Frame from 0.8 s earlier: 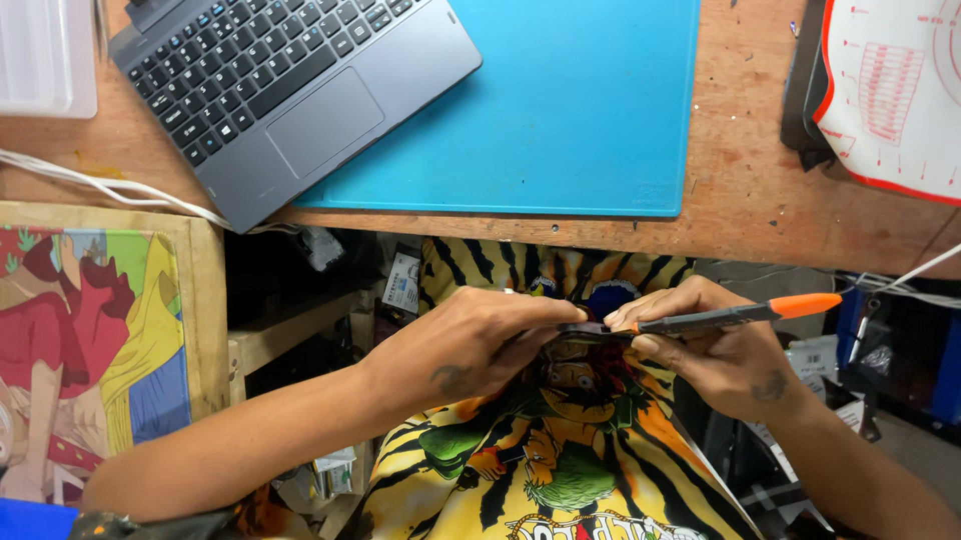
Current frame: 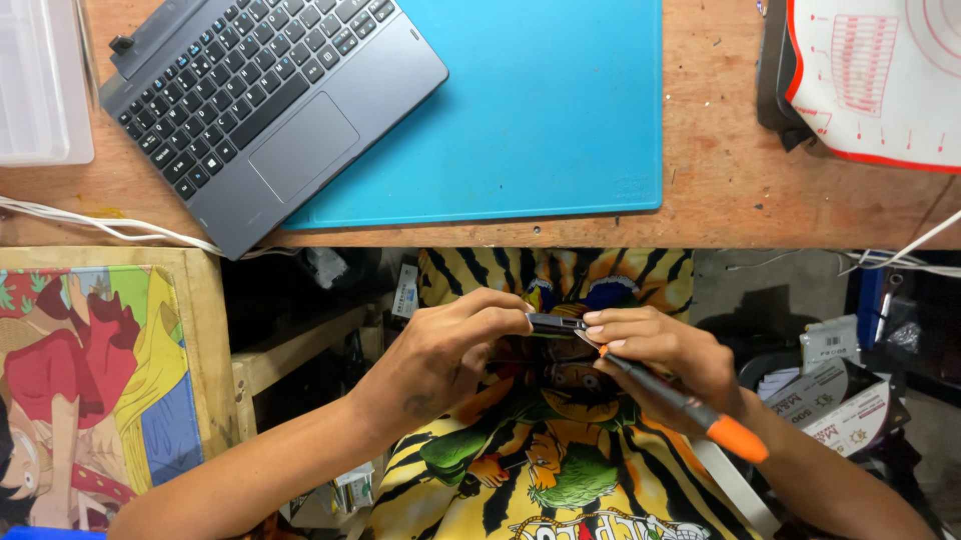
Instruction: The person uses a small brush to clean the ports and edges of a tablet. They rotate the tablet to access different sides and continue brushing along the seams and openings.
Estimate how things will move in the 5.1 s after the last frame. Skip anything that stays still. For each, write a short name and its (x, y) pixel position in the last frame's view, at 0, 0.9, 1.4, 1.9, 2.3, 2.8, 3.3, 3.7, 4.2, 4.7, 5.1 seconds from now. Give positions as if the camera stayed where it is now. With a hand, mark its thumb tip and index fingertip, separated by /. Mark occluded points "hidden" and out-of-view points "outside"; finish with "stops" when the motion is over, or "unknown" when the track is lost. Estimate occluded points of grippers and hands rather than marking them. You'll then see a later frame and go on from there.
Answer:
dark tablet: (559, 326) (572, 330) (563, 323) (571, 316) (557, 313) (579, 323) (626, 343) (633, 361) (657, 349) (683, 343) (673, 331)
orange and black handled tool: (683, 402) (598, 91) outside hidden hidden hidden hidden hidden hidden hidden hidden
left hand: (479, 345)/(525, 323) (497, 320)/(517, 298) (489, 315)/(512, 290) (490, 306)/(507, 293) (503, 322)/(521, 305) (566, 338)/(568, 300) (608, 366)/(619, 334) (559, 403)/(599, 363) (607, 381)/(648, 341) (609, 368)/(645, 337) (569, 365)/(612, 337)

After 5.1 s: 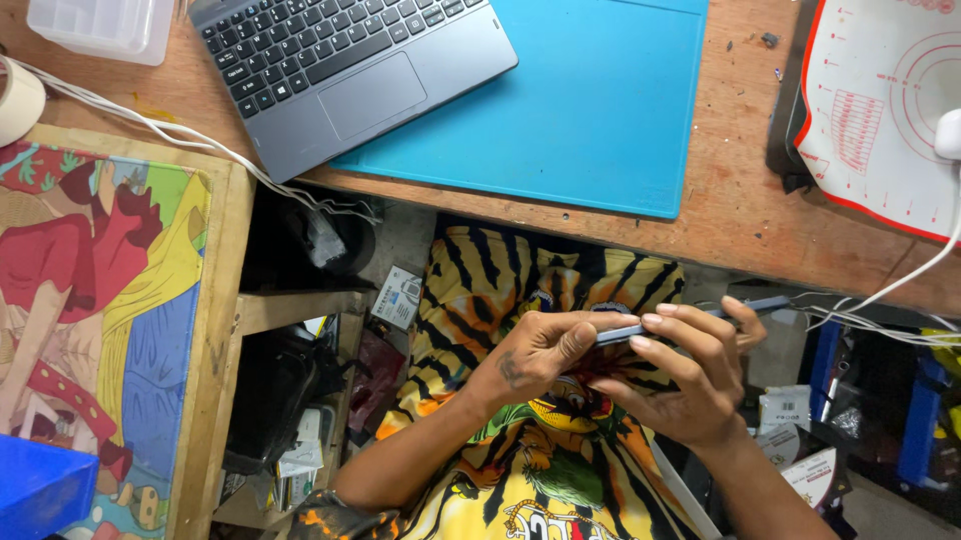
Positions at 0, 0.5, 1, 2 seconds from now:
dark tablet: (691, 320) (644, 304) stops
left hand: (594, 333)/(628, 325) (559, 306)/(603, 301) (557, 299)/(587, 279) (542, 329)/(577, 317)
right hand: (596, 382)/(647, 345) (571, 347)/(612, 317) (562, 339)/(603, 316) (679, 332)/(706, 293)

